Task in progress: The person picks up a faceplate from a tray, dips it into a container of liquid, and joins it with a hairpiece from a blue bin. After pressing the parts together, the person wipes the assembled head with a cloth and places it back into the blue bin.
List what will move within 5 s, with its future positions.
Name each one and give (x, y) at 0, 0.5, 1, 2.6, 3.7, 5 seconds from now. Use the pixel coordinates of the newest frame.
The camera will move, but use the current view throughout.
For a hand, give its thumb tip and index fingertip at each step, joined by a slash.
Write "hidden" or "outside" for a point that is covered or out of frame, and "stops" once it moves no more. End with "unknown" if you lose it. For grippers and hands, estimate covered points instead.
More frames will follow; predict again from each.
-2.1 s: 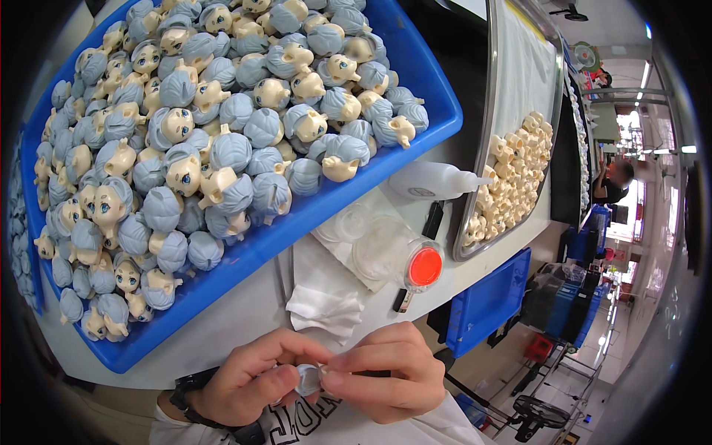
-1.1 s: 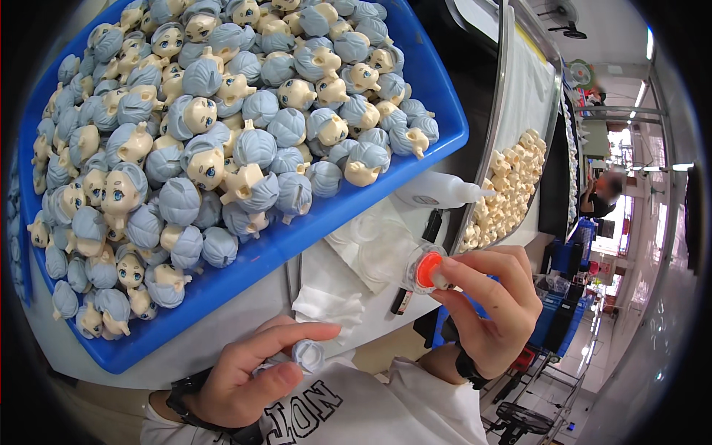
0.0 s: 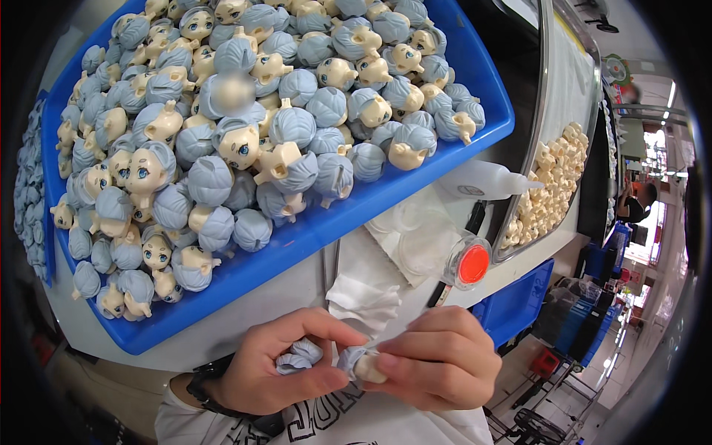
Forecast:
cream doll faceplate: (370, 367) (358, 377) (350, 400) (163, 256) stops
light blue doll hairpiece: (352, 360) (345, 373) (327, 391) (152, 243) stops
cream doll faceplate: hidden hidden hidden (485, 315) (489, 329) (372, 392)
light blue doll hairpiece: hidden hidden hidden (332, 353) (336, 364) (355, 393)
bunch of light blue hairpieces: (298, 357) (301, 367) (306, 387) (299, 351) (288, 360) (305, 373)
left hand: (347, 379)/(358, 336) (350, 385)/(355, 320) (330, 417)/(332, 391) (321, 362)/(330, 327) (334, 380)/(349, 341) (338, 385)/(351, 353)
right hand: (356, 372)/(387, 358) (337, 374)/(356, 345) (370, 427)/(389, 374) (471, 333)/(499, 312) (459, 339)/(500, 331) (348, 410)/(371, 357)

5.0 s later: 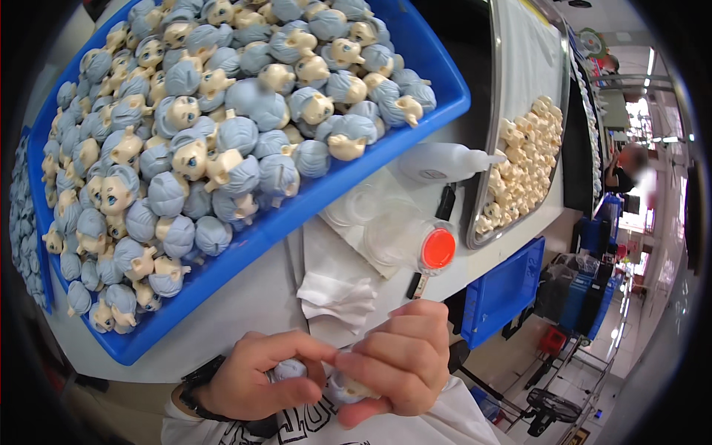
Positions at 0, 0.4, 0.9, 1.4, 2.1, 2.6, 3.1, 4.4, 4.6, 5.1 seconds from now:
cream doll faceplate: (354, 386) (173, 351) hidden hidden hidden hidden hidden hidden hidden hidden
light blue doll hairpiece: (338, 388) (204, 365) (150, 237) stops
cream doll faceplate: hidden hidden (486, 227) (483, 285) (452, 253) (456, 300) (332, 368) (142, 294) stops
light blue doll hairpiece: hidden hidden (299, 384) (328, 346) (317, 350) (314, 355) (318, 365) (152, 311) stops
cream doll faceplate: hidden hidden hidden hidden hidden hidden hidden (496, 220) (496, 220) (454, 347)
light blue doll hairpiece: hidden hidden hidden hidden (270, 365) (260, 366) (260, 366) (261, 366) (290, 383) (312, 374)
bunch of light blue hairpieces: (288, 370) (250, 380) hidden hidden hidden hidden hidden hidden hidden hidden
left hand: (320, 381)/(333, 349) (202, 403)/(276, 363) (318, 404)/(337, 362) (311, 354)/(339, 317) (302, 371)/(320, 325) (320, 384)/(315, 322) (320, 391)/(314, 340) (239, 372)/(246, 306) (300, 387)/(267, 357) (332, 397)/(341, 369)
right hand: (330, 405)/(348, 351) (487, 366)/(535, 290) (485, 236)/(496, 225) (473, 302)/(507, 281) (445, 277)/(463, 243) (433, 310)/(477, 296) (332, 377)/(342, 355) (500, 232)/(520, 222) (484, 230)/(511, 221) (439, 359)/(447, 342)

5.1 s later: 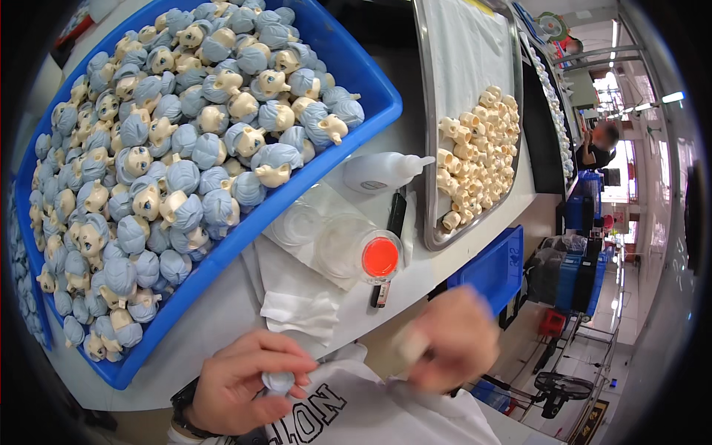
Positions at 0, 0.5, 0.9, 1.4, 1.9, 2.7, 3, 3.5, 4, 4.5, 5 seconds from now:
cream doll faceplate: (412, 345) (285, 393) (495, 278) (455, 253) (452, 261) (431, 317) (399, 261) (396, 259) (317, 379) (292, 379) (216, 391)
light blue doll hairpiece: (277, 382) (268, 390) (262, 386) (264, 383) (261, 379) (272, 397) (240, 360) (253, 365) (277, 359) (281, 368) (278, 366)
left hand: (298, 402)/(304, 376) (290, 411)/(280, 375) (290, 418)/(307, 386) (290, 405)/(303, 380) (286, 398)/(300, 374) (289, 415)/(288, 385) (228, 382)/(224, 330) (243, 381)/(239, 336) (260, 374)/(267, 332) (280, 387)/(277, 350) (287, 387)/(284, 349)
right hand: (401, 358)/(401, 340) (290, 388)/(275, 376) (498, 275)/(487, 258) (451, 255)/(454, 242) (447, 261)/(454, 249) (420, 319)/(455, 292) (401, 276)/(413, 241) (395, 276)/(410, 246) (308, 393)/(331, 364) (297, 383)/(288, 365) (276, 390)/(280, 378)

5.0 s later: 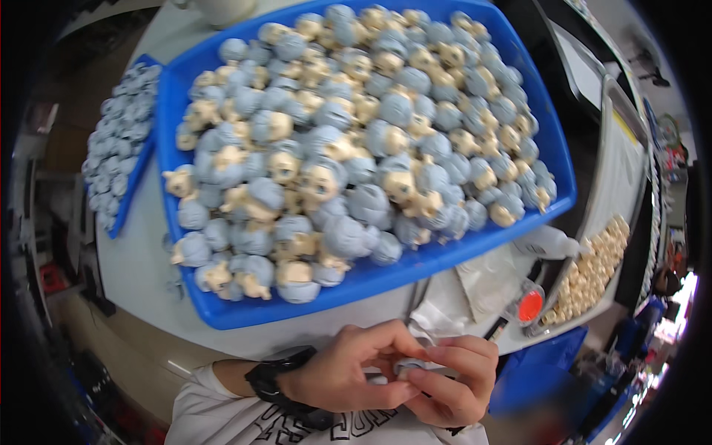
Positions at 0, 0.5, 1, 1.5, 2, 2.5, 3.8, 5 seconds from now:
cream doll faceplate: (366, 376) (285, 354) hidden hidden hidden hidden hidden hidden
light blue doll hairpiece: (409, 368) (265, 346) hidden hidden hidden hidden hidden hidden
bunch of light blue hairpieces: hidden hidden (182, 292) (199, 291) (201, 303) (213, 317) (383, 333) (379, 362)
cream doll faceplate: hidden hidden hidden hidden hidden hidden (547, 321) (427, 376)
light blue doll hairpiece: hidden hidden hidden hidden hidden hidden (399, 347) (412, 366)
left hand: (410, 388)/(419, 356) (299, 365)/(283, 315) (218, 330)/(143, 259) (219, 298)/(186, 271) (239, 317)/(197, 285) (242, 310)/(207, 291) (386, 354)/(409, 325) (405, 379)/(419, 361)
right hand: (388, 387)/(412, 379) (442, 427)/(452, 397) (452, 416)/(445, 386) (434, 415)/(427, 387) (428, 414)/(425, 385) (423, 410)/(418, 383) (544, 320)/(556, 323) (425, 374)/(436, 367)

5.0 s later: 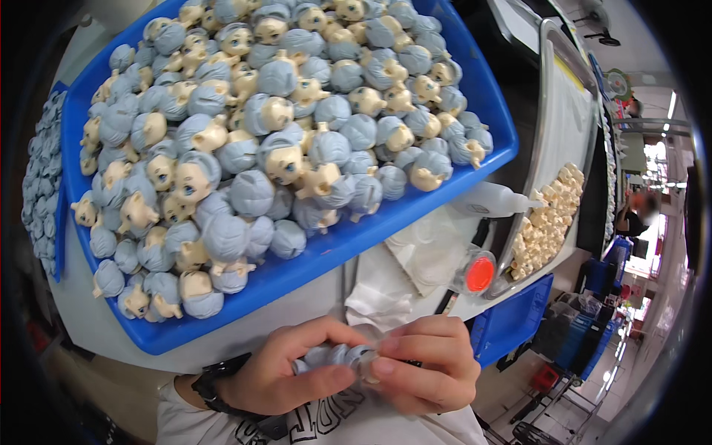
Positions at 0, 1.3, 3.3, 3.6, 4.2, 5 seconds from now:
bunch of light blue hairpieces: (318, 359) (309, 360) (322, 352) (324, 353) (333, 364) (330, 376)
cream doll faceplate: (373, 368) (377, 388) (375, 362) (374, 361) (385, 366) (375, 385)
light blue doll hairpiece: (356, 358) (346, 366) (362, 360) (363, 363) (374, 372) (364, 385)
left hand: (349, 375)/(364, 350) (336, 387)/(343, 339) (350, 374)/(361, 334) (355, 366)/(363, 332) (363, 381)/(365, 352) (362, 397)/(359, 372)
right hand: (372, 364)/(377, 360) (378, 392)/(392, 391) (367, 365)/(377, 343) (350, 365)/(368, 334) (359, 373)/(390, 344) (366, 383)/(381, 360)

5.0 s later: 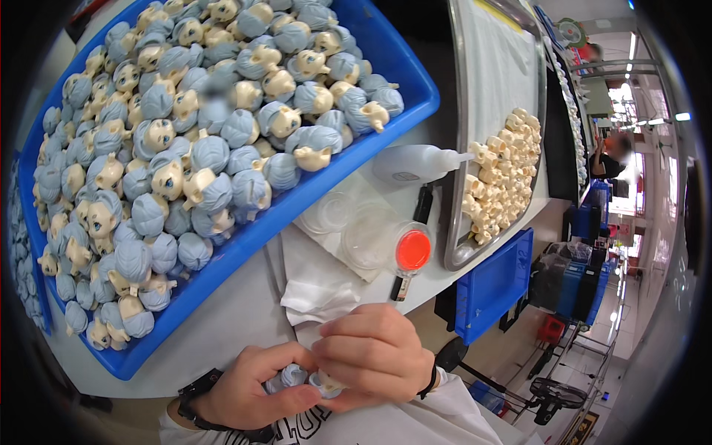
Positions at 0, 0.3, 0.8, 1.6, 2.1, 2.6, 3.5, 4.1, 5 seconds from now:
bunch of light blue hairpieces: (285, 379) (280, 371) (214, 378) (244, 378) (261, 379) (255, 376) (244, 365) (243, 366) (256, 382)
cream doll faceplate: hidden hidden (483, 236) (490, 248) (474, 255) (439, 269) (429, 267) (306, 371) (310, 391)
light blue doll hairpiece: hidden hidden hidden (263, 377) (272, 374) (281, 370) (288, 359) (293, 364) (300, 393)
left hand: (320, 398)/(317, 371) (304, 393)/(305, 366) (160, 365)/(237, 338) (250, 383)/(279, 351) (280, 403)/(297, 361) (285, 387)/(306, 347) (281, 380)/(287, 331) (288, 382)/(293, 340) (301, 403)/(293, 384)
right hand: (320, 383)/(325, 358) (327, 389)/(337, 354) (481, 249)/(498, 234) (487, 251)/(499, 243) (291, 397)/(283, 380) (424, 294)/(459, 262) (406, 287)/(437, 264) (312, 374)/(315, 360) (291, 396)/(300, 365)

